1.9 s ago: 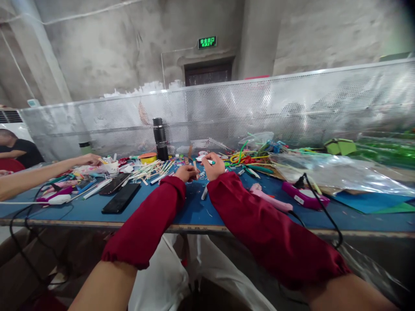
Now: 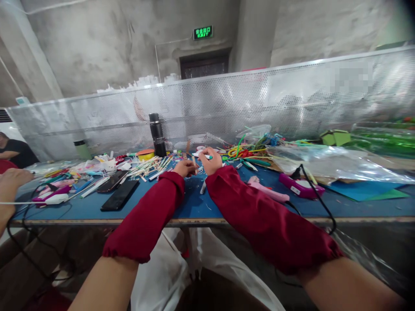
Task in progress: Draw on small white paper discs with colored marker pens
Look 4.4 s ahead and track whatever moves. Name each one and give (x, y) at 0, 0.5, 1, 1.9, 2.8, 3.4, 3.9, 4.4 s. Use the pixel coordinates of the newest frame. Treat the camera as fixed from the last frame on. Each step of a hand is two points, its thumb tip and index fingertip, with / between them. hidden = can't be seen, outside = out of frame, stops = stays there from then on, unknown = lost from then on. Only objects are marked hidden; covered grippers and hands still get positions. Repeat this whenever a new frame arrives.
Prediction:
white marker with green end: (207, 156) (207, 156) (207, 156) (206, 156) (211, 152) (225, 173) (222, 187) hidden
right hand: (201, 153)/(201, 156) (202, 153)/(201, 156) (200, 154)/(201, 157) (200, 154)/(200, 157) (205, 149)/(202, 151) (222, 172)/(217, 173) (216, 189)/(219, 184) (203, 185)/(205, 191)

